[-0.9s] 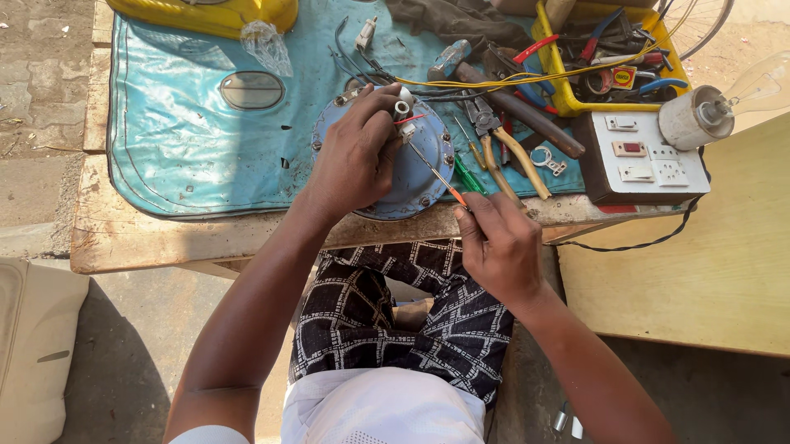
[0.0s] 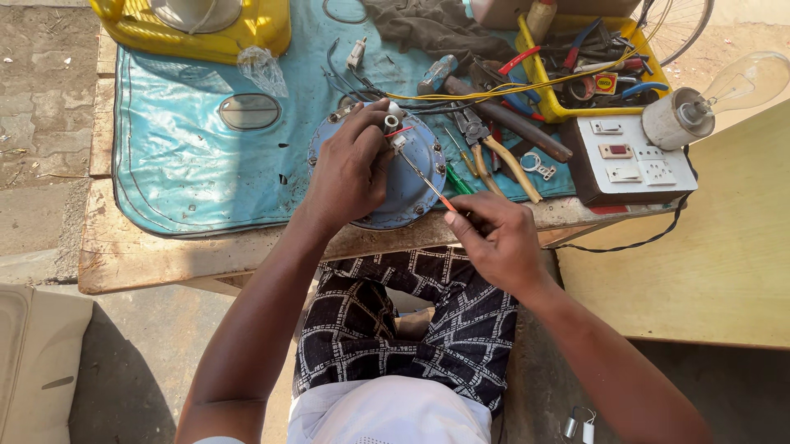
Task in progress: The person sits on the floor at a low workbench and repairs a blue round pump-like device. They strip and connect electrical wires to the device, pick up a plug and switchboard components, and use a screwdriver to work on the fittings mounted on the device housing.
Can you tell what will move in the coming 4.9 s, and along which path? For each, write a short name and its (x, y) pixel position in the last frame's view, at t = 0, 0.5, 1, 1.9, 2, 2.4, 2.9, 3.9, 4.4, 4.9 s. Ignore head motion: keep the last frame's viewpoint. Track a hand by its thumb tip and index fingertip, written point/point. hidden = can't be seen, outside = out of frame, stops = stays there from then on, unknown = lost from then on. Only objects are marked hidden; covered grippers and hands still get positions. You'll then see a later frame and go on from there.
orange and black screwdriver: (442, 197) (441, 191) (481, 154) hidden hidden hidden hidden (447, 141) stops
short red wire piece: (401, 131) (401, 131) (401, 131) (401, 131) (407, 156) hidden hidden hidden hidden hidden
right hand: (449, 219)/(451, 205) (452, 204)/(455, 200) (481, 171)/(488, 154) (418, 162)/(419, 143) (415, 160)/(413, 146) (409, 160)/(411, 154) (399, 160)/(404, 150) (459, 202)/(464, 196) (459, 215)/(461, 210) (490, 175)/(494, 169)

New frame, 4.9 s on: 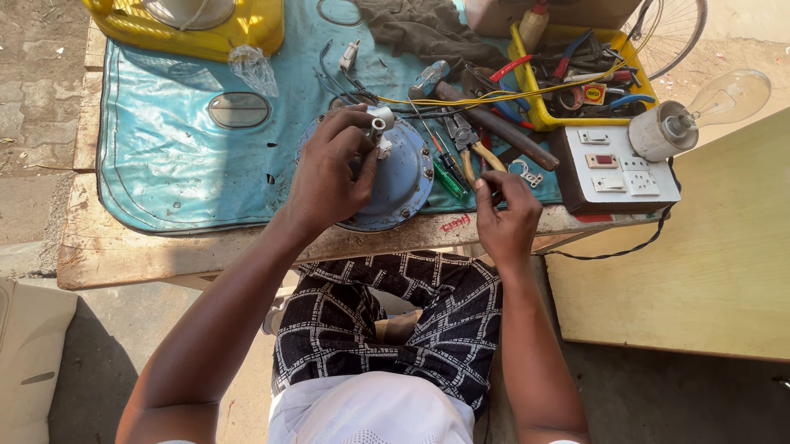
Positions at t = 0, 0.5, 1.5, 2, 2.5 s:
orange and black screwdriver: (438, 146) (426, 139) (453, 166) (433, 203) (431, 204)
right hand: (480, 180)/(484, 175) (436, 151)/(440, 136) (457, 190)/(463, 179) (444, 229)/(455, 215) (445, 225)/(451, 215)

